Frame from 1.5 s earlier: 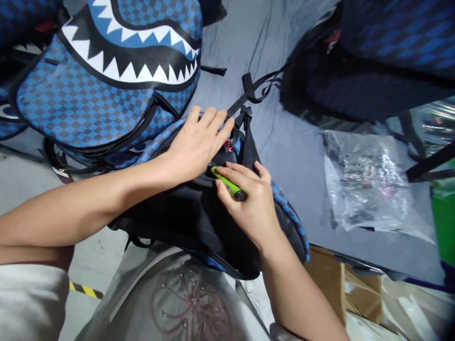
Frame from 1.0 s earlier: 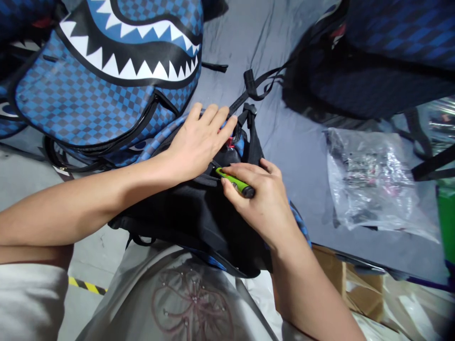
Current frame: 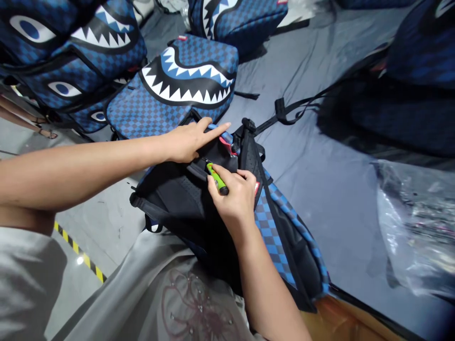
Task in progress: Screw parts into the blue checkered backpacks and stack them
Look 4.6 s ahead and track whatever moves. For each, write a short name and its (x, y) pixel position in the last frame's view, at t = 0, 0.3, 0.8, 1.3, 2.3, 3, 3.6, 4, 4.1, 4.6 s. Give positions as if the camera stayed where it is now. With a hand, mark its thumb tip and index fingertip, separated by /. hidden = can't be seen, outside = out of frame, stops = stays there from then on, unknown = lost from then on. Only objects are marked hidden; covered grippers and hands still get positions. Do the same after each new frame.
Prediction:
green screwdriver: (217, 178) (214, 179) (199, 169) (201, 169) (197, 167) (207, 164) outside outside outside outside
blue checkered shark backpack: (227, 213) (228, 211) (224, 208) (217, 204) (214, 202) (225, 195) (222, 193) (222, 194) (222, 196) (212, 197)
left hand: (193, 154)/(229, 121) (186, 151)/(215, 115) (186, 147)/(216, 117) (186, 150)/(216, 114) (187, 151)/(217, 116) (190, 146)/(219, 113) (207, 148)/(227, 117) (208, 150)/(232, 117) (209, 150)/(234, 117) (219, 137)/(233, 111)
right hand: (211, 176)/(209, 167) (207, 176)/(203, 166) (194, 166)/(190, 157) (195, 168)/(189, 157) (193, 165)/(190, 158) (196, 162)/(191, 154) outside (400, 271)/(396, 266) (408, 275)/(401, 266) outside/(438, 257)

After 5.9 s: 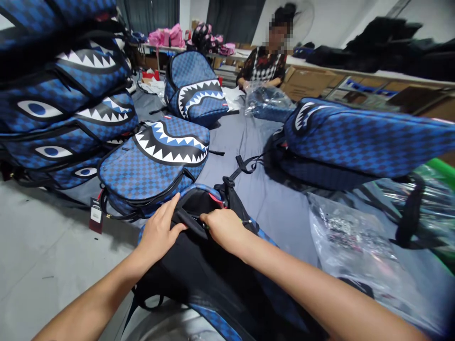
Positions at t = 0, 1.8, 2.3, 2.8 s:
green screwdriver: hidden hidden (396, 225) (307, 240)
blue checkered shark backpack: (220, 265) hidden (425, 74) (325, 100)

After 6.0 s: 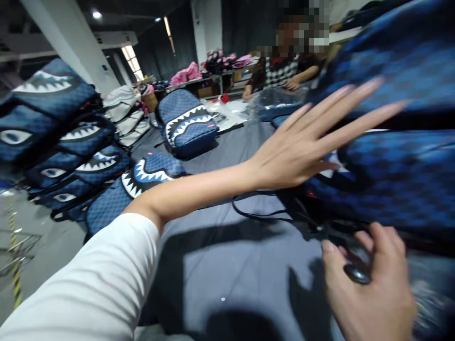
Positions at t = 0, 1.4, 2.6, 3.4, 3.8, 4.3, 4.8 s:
green screwdriver: hidden (81, 340) outside (85, 275) (96, 266) (101, 258) (107, 254)
blue checkered shark backpack: (135, 189) (128, 273) (138, 267) (140, 249) (141, 245) stops

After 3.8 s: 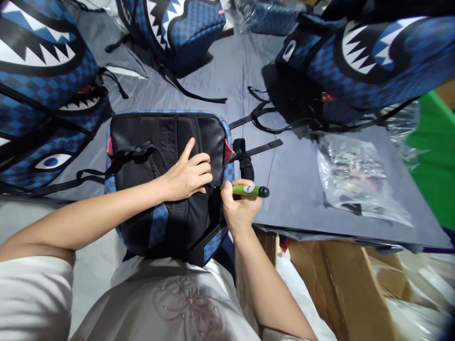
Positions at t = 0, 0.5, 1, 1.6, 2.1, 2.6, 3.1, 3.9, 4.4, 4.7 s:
green screwdriver: (245, 190) (240, 181) (242, 174) (240, 171) (244, 202) (251, 256) outside (259, 242) (233, 215) (230, 214)
blue checkered shark backpack: (169, 185) (168, 185) (166, 182) (171, 183) (188, 187) (209, 243) (211, 226) (205, 223) (206, 220) (205, 218)
left hand: (209, 188)/(204, 180) (209, 187)/(204, 180) (210, 186)/(204, 179) (210, 185)/(205, 177) (196, 195)/(205, 181) (224, 272)/(219, 244) (204, 191)/(219, 151) (211, 186)/(238, 150) (208, 178)/(231, 145) (209, 177)/(231, 146)
right hand: (225, 181)/(228, 187) (223, 175)/(226, 183) (224, 174)/(225, 183) (220, 172)/(223, 181) unknown

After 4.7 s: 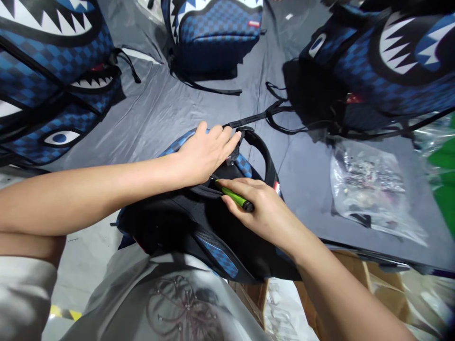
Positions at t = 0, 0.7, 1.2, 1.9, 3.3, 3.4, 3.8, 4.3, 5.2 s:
green screwdriver: (235, 197) (237, 196) (232, 194) (233, 193) (177, 194) (183, 195) (178, 191) stops
blue checkered shark backpack: (206, 210) (205, 210) (201, 210) (202, 214) (209, 233) (210, 232) (207, 226) (205, 226) (202, 226)
left hand: (215, 166)/(242, 135) (219, 168)/(242, 135) (220, 167)/(243, 136) (213, 169)/(240, 134) (152, 176)/(185, 135) (152, 175)/(186, 134) (155, 171)/(186, 133) stops
right hand: (226, 195)/(215, 185) (227, 195)/(214, 184) (222, 192)/(213, 181) (223, 194)/(214, 182) (170, 197)/(162, 186) (171, 195)/(164, 184) (171, 193)/(163, 182) (172, 193)/(165, 184) (172, 192)/(161, 184)

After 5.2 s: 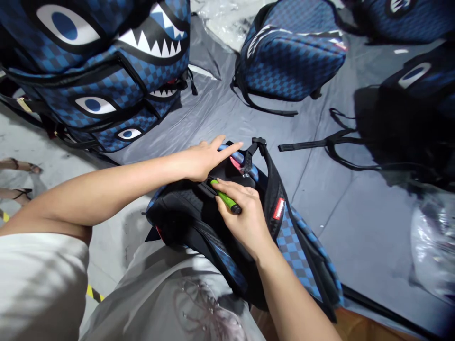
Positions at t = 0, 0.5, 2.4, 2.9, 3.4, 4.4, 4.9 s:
green screwdriver: (225, 197) (222, 194) hidden hidden hidden hidden (276, 241)
blue checkered shark backpack: (240, 235) (236, 228) hidden (226, 216) (222, 223) (256, 246) (223, 230)
clear plastic bag of parts: (434, 242) (434, 242) (434, 242) outside outside (447, 275) (447, 275)
small black and pink card: hidden hidden hidden (388, 264) (382, 275) (380, 279) (233, 212)
right hand: (218, 195)/(210, 185) (217, 195)/(210, 185) (417, 269)/(407, 261) (402, 267)/(397, 258) (397, 272)/(391, 263) (402, 293)/(381, 271) (254, 216)/(245, 216)

